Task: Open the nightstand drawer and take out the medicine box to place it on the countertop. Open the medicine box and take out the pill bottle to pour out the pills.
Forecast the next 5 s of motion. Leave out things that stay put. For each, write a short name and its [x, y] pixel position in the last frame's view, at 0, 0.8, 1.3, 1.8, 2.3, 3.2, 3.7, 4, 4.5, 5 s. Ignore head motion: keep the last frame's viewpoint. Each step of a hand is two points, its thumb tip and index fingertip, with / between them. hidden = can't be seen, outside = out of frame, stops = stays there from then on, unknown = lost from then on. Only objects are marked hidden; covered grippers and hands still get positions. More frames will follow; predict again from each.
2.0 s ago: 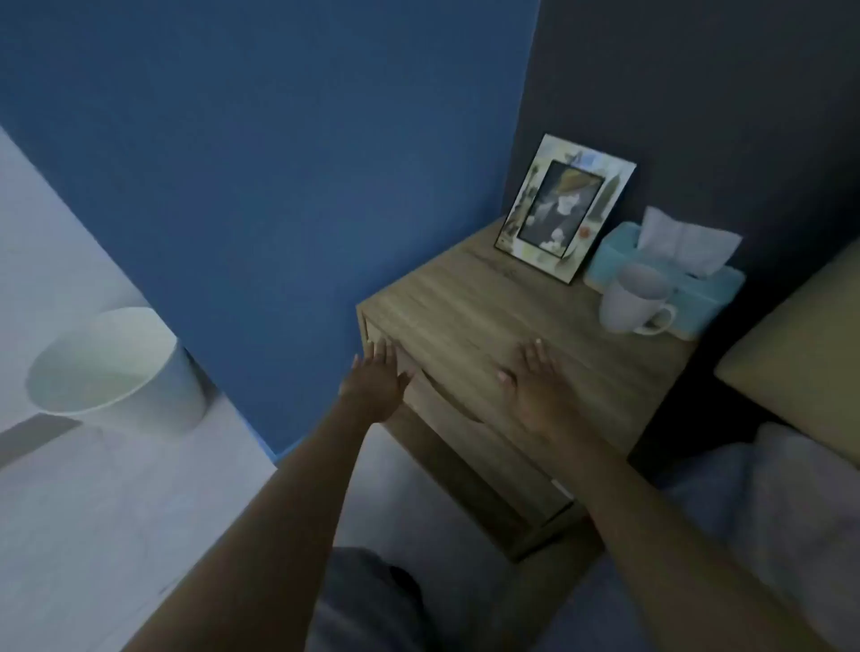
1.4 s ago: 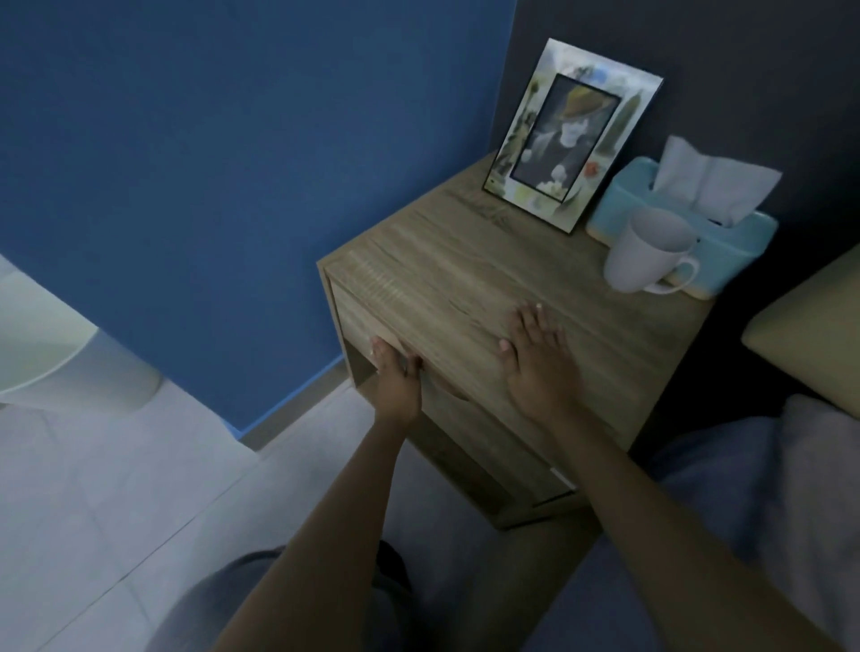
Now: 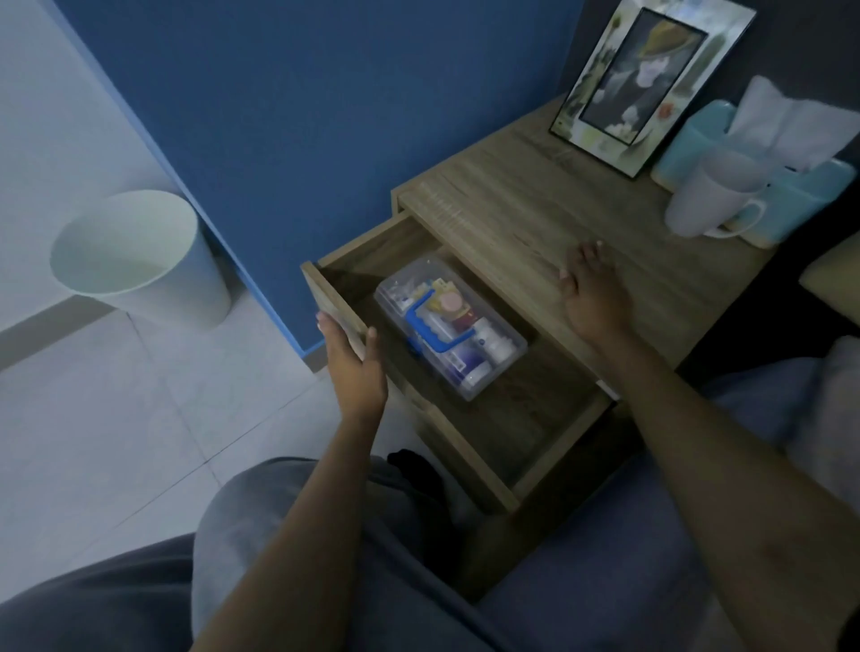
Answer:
wooden nightstand drawer: [450, 376] [468, 330] stops
clear medicine box with blue handle: [450, 327] [455, 327] [443, 316] [440, 266] [534, 187] [545, 179] stops
round pink pill jar lid: [450, 301] [451, 301] [441, 288] [437, 227] [520, 155] [536, 149] stops
left hand: [369, 326]/[327, 311] [417, 257]/[405, 283] [406, 233]/[393, 258] [387, 152]/[366, 207] [464, 126]/[447, 163] [541, 155]/[530, 194] [551, 181]/[556, 230] [548, 189]/[564, 215] [546, 188]/[565, 219] [545, 211]/[550, 222]
right hand: [571, 268]/[580, 247] [498, 349]/[512, 352] [488, 347]/[486, 350] [510, 293]/[491, 298] [622, 152]/[602, 178] [633, 146]/[607, 164] stops

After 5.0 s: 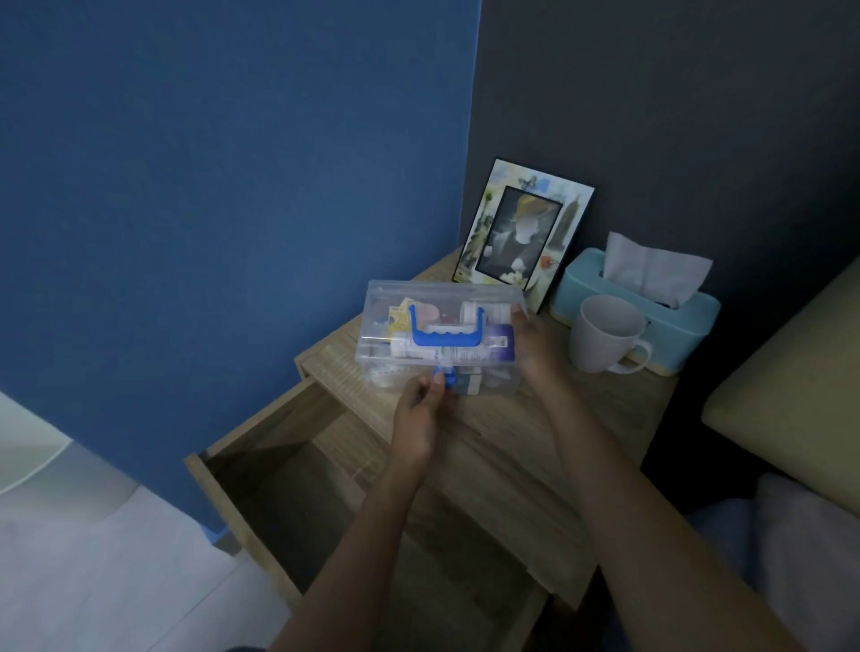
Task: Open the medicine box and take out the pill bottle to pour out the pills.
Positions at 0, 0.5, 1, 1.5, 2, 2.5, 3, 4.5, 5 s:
small clear pill jar: hidden hidden hidden hidden hidden hidden [502, 425] [511, 472] [512, 474]
round pink pill jar lid: [427, 313] [427, 313] [427, 313] [427, 313] [426, 305] [424, 296] [499, 415] [508, 465] [509, 465]
left hand: [440, 376]/[451, 383] [367, 350]/[349, 345] [353, 345]/[355, 336] [353, 343]/[356, 333] [433, 297]/[407, 303] [440, 297]/[417, 299] [499, 420]/[504, 408] [505, 453]/[515, 458] [505, 456]/[515, 450]
right hand: [516, 301]/[499, 313] [544, 315]/[502, 333] [539, 248]/[502, 255] [516, 280]/[498, 293] [523, 312]/[496, 327] [527, 311]/[500, 324] [516, 411]/[503, 389] [520, 460]/[495, 451] [519, 462]/[506, 441]

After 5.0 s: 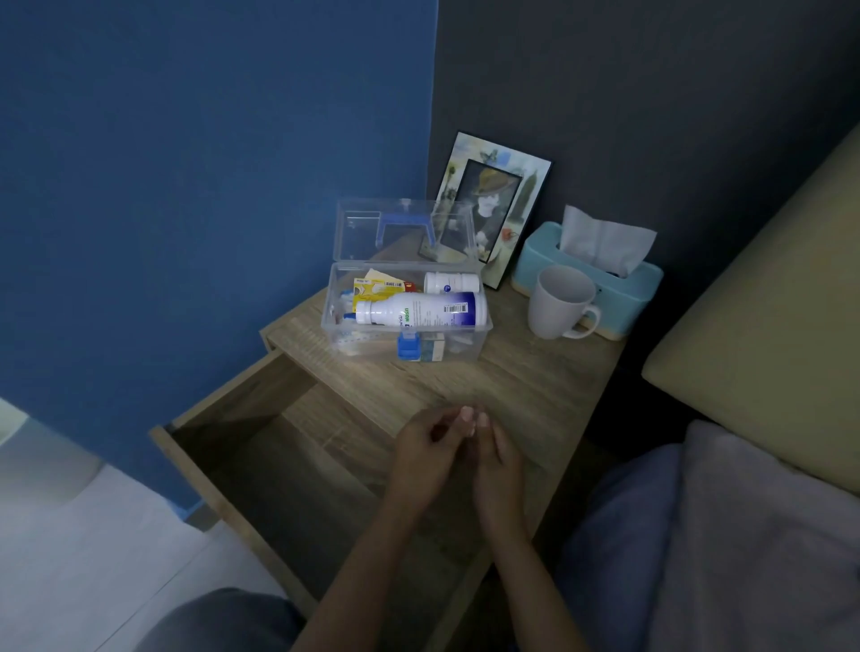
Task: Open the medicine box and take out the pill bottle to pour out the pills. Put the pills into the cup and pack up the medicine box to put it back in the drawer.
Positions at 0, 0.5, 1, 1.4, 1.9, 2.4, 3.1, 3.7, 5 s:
small clear pill jar: [472, 429] [474, 431] [472, 430] [476, 430] [481, 425] [489, 418] [484, 433] stops
round pink pill jar lid: [469, 421] [470, 424] [469, 418] [472, 419] [458, 413] [460, 420] [458, 426] stops
white mug: [562, 301] [562, 301] [562, 301] [562, 301] [562, 301] [562, 301] [562, 301] [562, 301] [544, 363]
left hand: [466, 412]/[475, 408] [464, 404]/[471, 421] [477, 420]/[478, 392] [480, 422]/[480, 411] [463, 425]/[455, 408] [464, 440]/[462, 405] [465, 432]/[455, 398] [458, 435]/[448, 396] [459, 443]/[439, 389]
right hand: [479, 417]/[467, 400] [481, 414]/[466, 401] [484, 413]/[467, 402] [492, 407]/[468, 402] [486, 413]/[474, 406] [492, 405]/[477, 397] [491, 414]/[483, 401] [490, 420]/[485, 398] [589, 362]/[565, 379]

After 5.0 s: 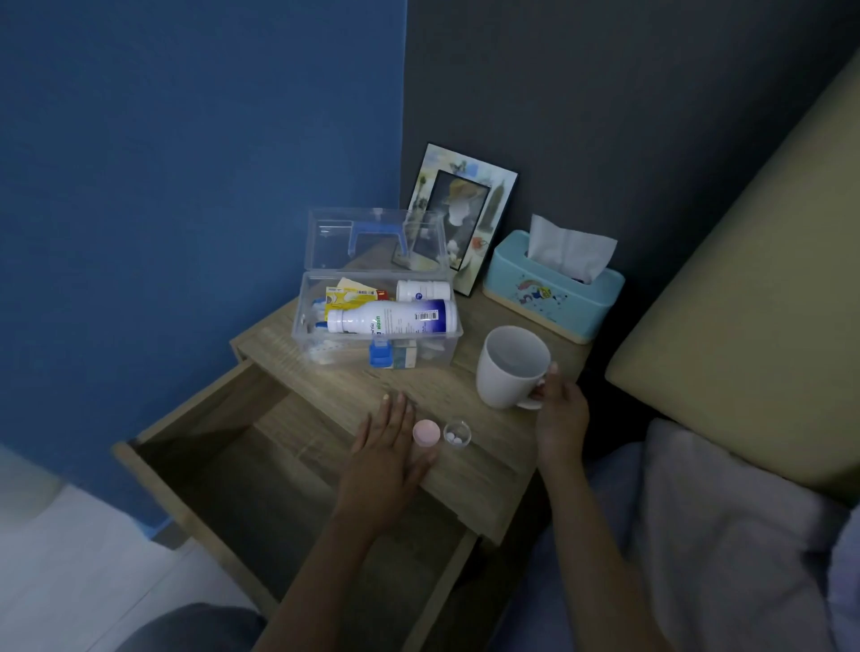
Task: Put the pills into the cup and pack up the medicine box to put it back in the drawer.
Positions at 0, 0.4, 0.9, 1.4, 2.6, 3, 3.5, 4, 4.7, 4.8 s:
left hand: [432, 448]/[412, 396] [432, 448]/[412, 395] [431, 446]/[411, 395] [322, 342]/[286, 325] [289, 309]/[306, 303] [299, 310]/[318, 309] [341, 338]/[333, 349] [371, 337]/[387, 359] [375, 331]/[397, 357] [364, 324]/[390, 348]
right hand: [555, 365]/[534, 382] [558, 374]/[536, 396] [560, 376]/[540, 403] [520, 258]/[499, 271] [460, 271]/[437, 282] [452, 297]/[454, 284] stops

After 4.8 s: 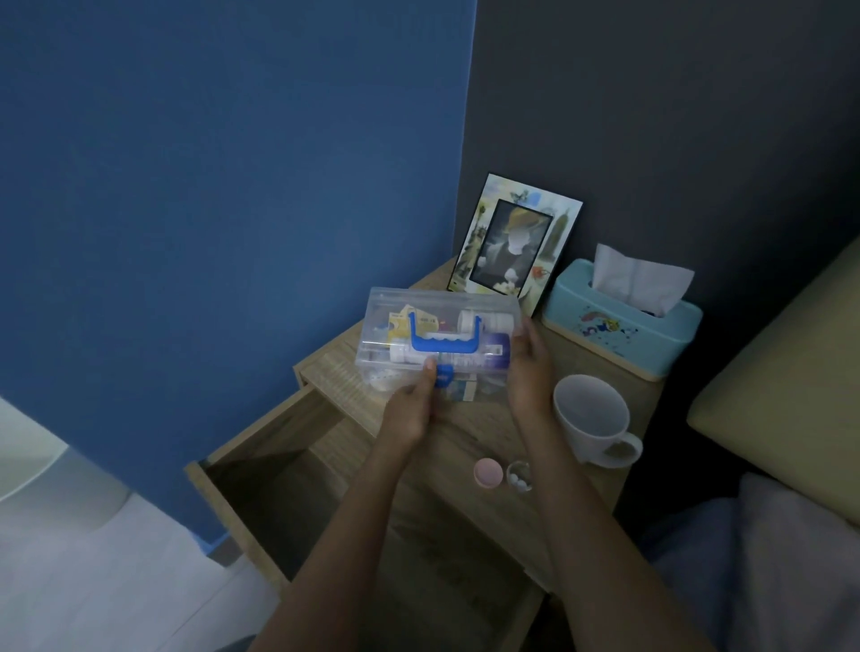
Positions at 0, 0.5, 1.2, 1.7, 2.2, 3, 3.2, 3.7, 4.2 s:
wooden nightstand drawer: [336, 518] [336, 518] [336, 518] [336, 518] [336, 518] [336, 518] [336, 518] [336, 518] [289, 620]
clear medicine box with blue handle: [438, 344] [443, 344] [400, 362] [319, 463] [316, 516] [355, 516] [355, 512] [337, 523] [337, 523]
left hand: [427, 356]/[451, 380] [376, 285]/[379, 304] [337, 281]/[340, 313] [266, 360]/[271, 377] [280, 419]/[284, 434] [329, 435]/[326, 458] [328, 433]/[327, 455] [273, 427]/[270, 422] [238, 453]/[240, 461]
right hand: [516, 331]/[519, 314] [513, 303]/[504, 321] [503, 342]/[464, 362] [432, 457]/[406, 457] [408, 528]/[403, 519] [422, 538]/[417, 536] [421, 537]/[415, 535] [406, 485]/[411, 460] [396, 450]/[408, 418]

